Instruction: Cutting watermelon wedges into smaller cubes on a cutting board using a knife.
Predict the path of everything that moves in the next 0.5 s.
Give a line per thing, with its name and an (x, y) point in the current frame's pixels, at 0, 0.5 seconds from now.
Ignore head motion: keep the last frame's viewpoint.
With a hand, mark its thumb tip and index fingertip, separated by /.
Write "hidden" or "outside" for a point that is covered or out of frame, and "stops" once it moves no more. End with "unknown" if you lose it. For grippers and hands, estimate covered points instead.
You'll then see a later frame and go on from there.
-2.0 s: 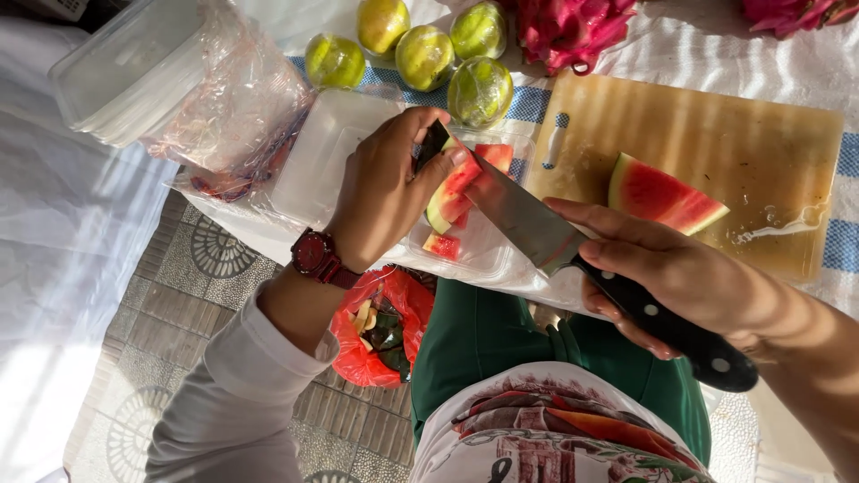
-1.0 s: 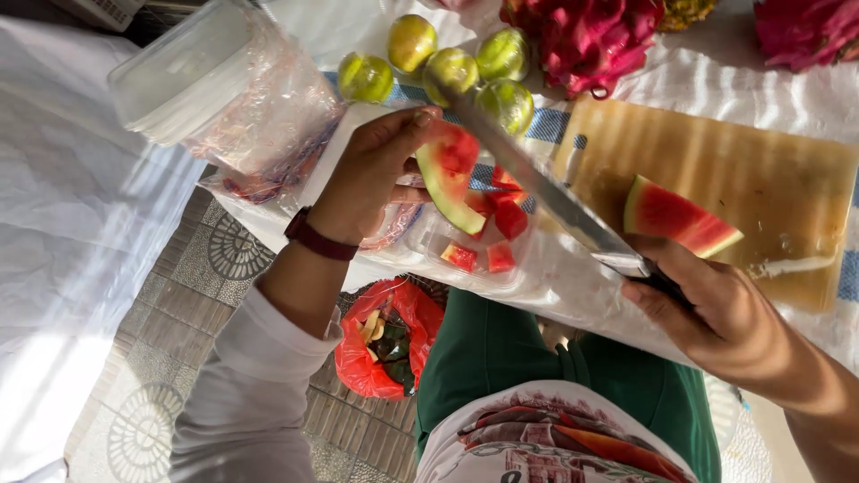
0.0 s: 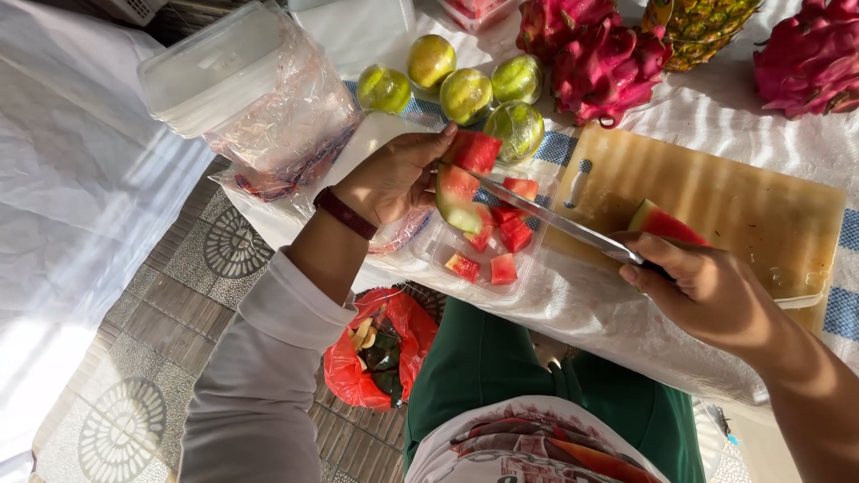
large black-handled knife: (591, 239) (638, 259)
thin watermelon slice with rind: (463, 177) (480, 167)
left hand: (453, 130)/(468, 153) (472, 149)/(460, 121)
right hand: (635, 277)/(633, 243) (675, 322)/(644, 286)

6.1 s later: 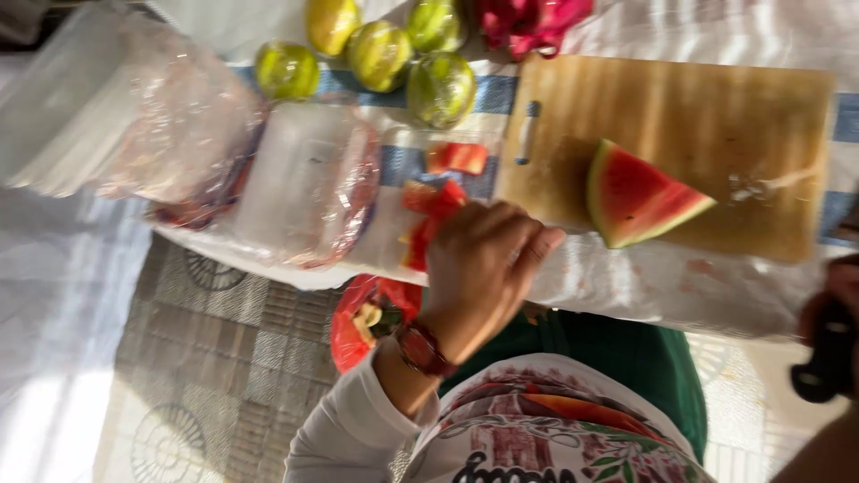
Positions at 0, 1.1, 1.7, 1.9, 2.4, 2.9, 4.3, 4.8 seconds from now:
large black-handled knife: (839, 302) (825, 209) (835, 202) (829, 211) (833, 193) (765, 231) hidden hidden
thick triangular watermelon wedge: (639, 196) (646, 186) (640, 189) (640, 189) (656, 181) (662, 175) (667, 178) (666, 168)
left hand: (558, 234)/(540, 240) (620, 210)/(607, 211) (614, 265)/(537, 199) (595, 265)/(529, 226) (624, 222)/(590, 229) (640, 227)/(611, 231) (662, 205)/(624, 172) (768, 30)/(711, 6)
right hand: (823, 287)/(819, 295) (836, 311)/outside (844, 309)/outside (836, 312)/outside (847, 292)/outside (827, 318)/(836, 278) unknown

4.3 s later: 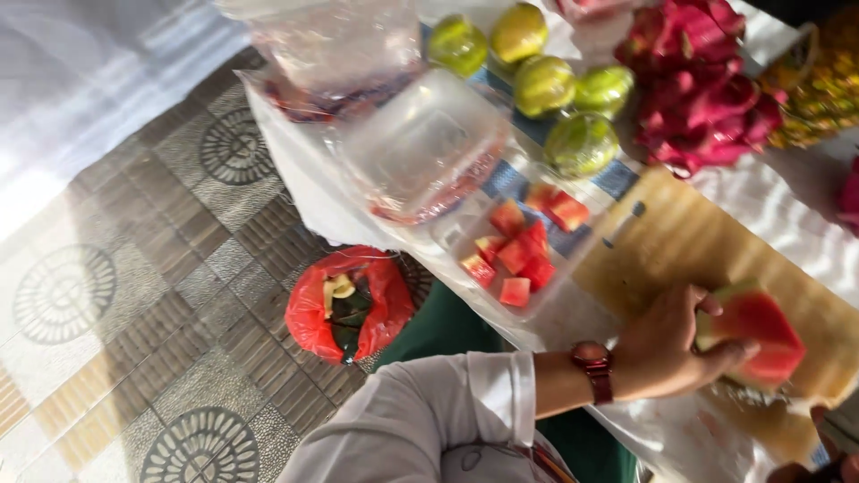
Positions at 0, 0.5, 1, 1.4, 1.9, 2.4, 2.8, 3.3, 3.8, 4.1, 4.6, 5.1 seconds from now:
large black-handled knife: hidden hidden outside (808, 417) (753, 439) (763, 430) (745, 437) (773, 429) (774, 434) (756, 436) stops
thick triangular watermelon wedge: (752, 335) (753, 327) (754, 319) (749, 275) (731, 265) (736, 276) (721, 267) (718, 272) (845, 294) (829, 295) (807, 283) (795, 265)
left hand: (745, 355)/(712, 309) outside (723, 238)/(763, 273) (705, 222)/(750, 261) (695, 227)/(709, 229) (706, 251)/(722, 226) (702, 242)/(697, 212) (703, 238)/(683, 220) outside/(788, 220) (851, 331)/(783, 224) (834, 309)/(769, 218) (821, 299)/(758, 203)

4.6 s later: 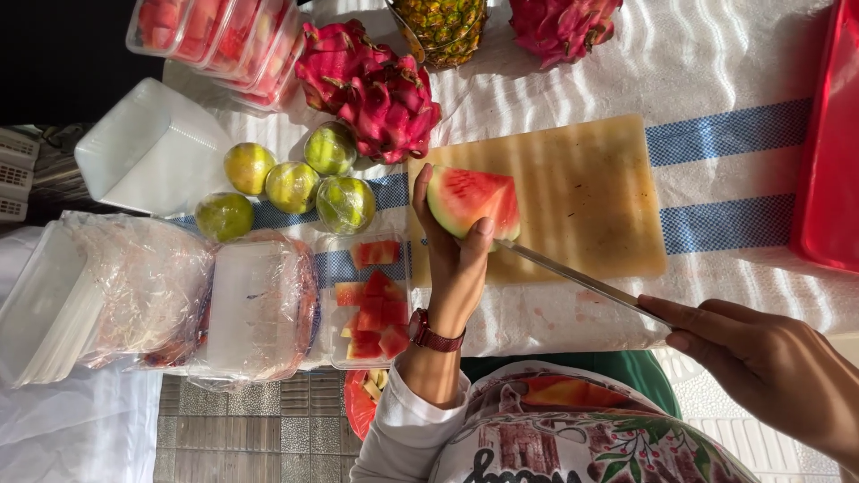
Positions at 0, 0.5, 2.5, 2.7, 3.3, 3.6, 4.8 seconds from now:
large black-handled knife: (604, 288) (604, 284) (452, 209) (371, 386) (343, 431) (338, 431) (316, 437)
thick triangular watermelon wedge: (472, 203) (454, 200) outside outside (265, 460) (266, 457) (256, 459)
left hand: (484, 218)/(433, 168) (474, 217)/(414, 168) outside outside (238, 480)/(254, 450) (238, 477)/(257, 447) outside/(231, 456)
right hand: (680, 345)/(647, 293) (684, 344)/(656, 293) (505, 181)/(471, 181) (435, 379)/(404, 367) (377, 432)/(360, 424) (373, 434)/(346, 428) (341, 445)/(323, 442)

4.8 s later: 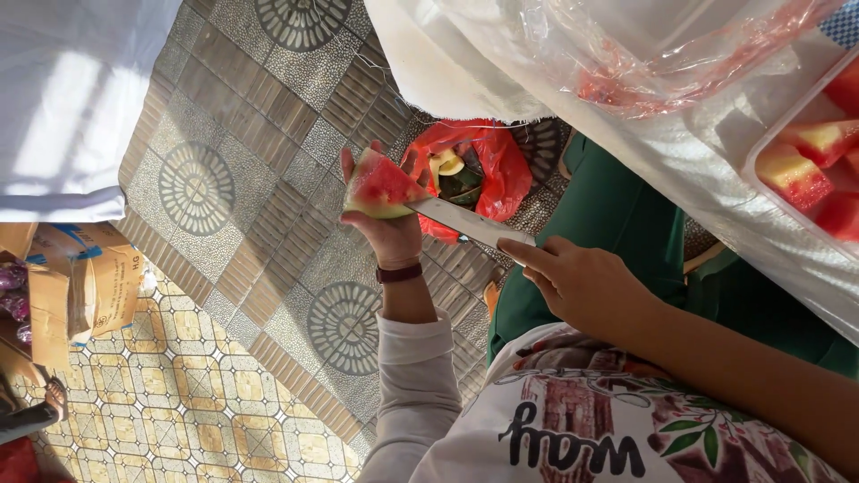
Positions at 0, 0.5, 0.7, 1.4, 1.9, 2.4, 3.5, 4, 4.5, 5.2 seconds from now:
large black-handled knife: (497, 236) (507, 235) (509, 233) (531, 233) (544, 225) (549, 229) (502, 266) (497, 268) stops
thick triangular watermelon wedge: (380, 186) (394, 206) (394, 207) (389, 222) (383, 227) (397, 240) (405, 239) (404, 240) (407, 241) (417, 241)
left hand: (335, 224)/(343, 155) (338, 188)/(393, 170) (336, 190)/(388, 174) (338, 198)/(398, 182) (332, 204)/(389, 191) (355, 208)/(413, 210) (357, 213)/(414, 208) (355, 213)/(419, 201) (358, 214)/(426, 205) (372, 208)/(422, 204)
right hand: (527, 271)/(500, 247) (542, 271)/(507, 253) (547, 269)/(509, 252) (556, 258)/(529, 246) (604, 248)/(532, 232) (601, 244)/(532, 230) (565, 293)/(540, 274) (560, 293)/(536, 276) (542, 286)/(524, 272) (527, 282)/(513, 262)

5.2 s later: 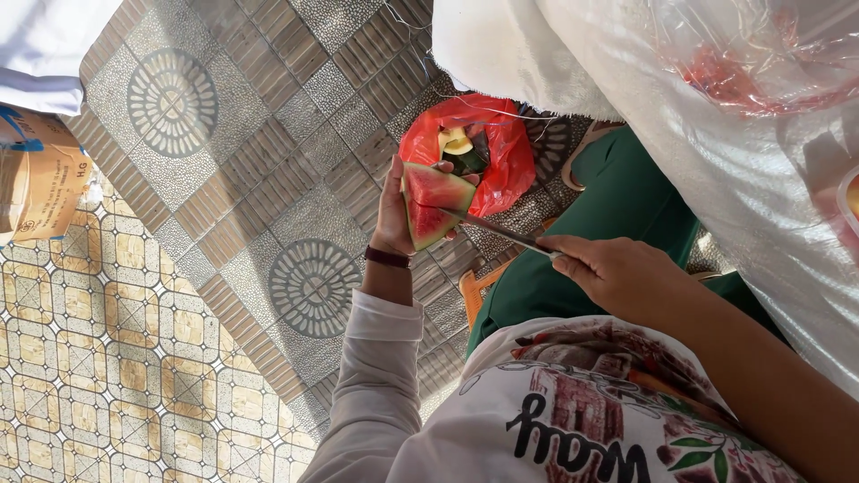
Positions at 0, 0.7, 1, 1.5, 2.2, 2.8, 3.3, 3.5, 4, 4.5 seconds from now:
large black-handled knife: (523, 241) (568, 247) (567, 256) (583, 261) (548, 252) (555, 244) (538, 258) (534, 256) (523, 253) (523, 251)
thick triangular watermelon wedge: (434, 203) (429, 197) (423, 209) (415, 219) (416, 223) (418, 219) (409, 204) (408, 202) (424, 200) (429, 197)
left hand: (396, 157)/(448, 165) (384, 163)/(446, 153) (403, 166)/(446, 187) (423, 182)/(446, 211) (433, 185)/(448, 219) (416, 179)/(453, 212) (376, 169)/(442, 196) (375, 165)/(441, 194) (394, 164)/(445, 172) (402, 160)/(448, 168)
right hand: (558, 262)/(541, 240) (605, 287)/(589, 252) (620, 298)/(592, 261) (609, 293)/(585, 257) (594, 289)/(571, 252) (599, 285)/(572, 240) (577, 273)/(565, 275) (573, 273)/(560, 273) (559, 272)/(557, 251) (554, 266)/(549, 274)

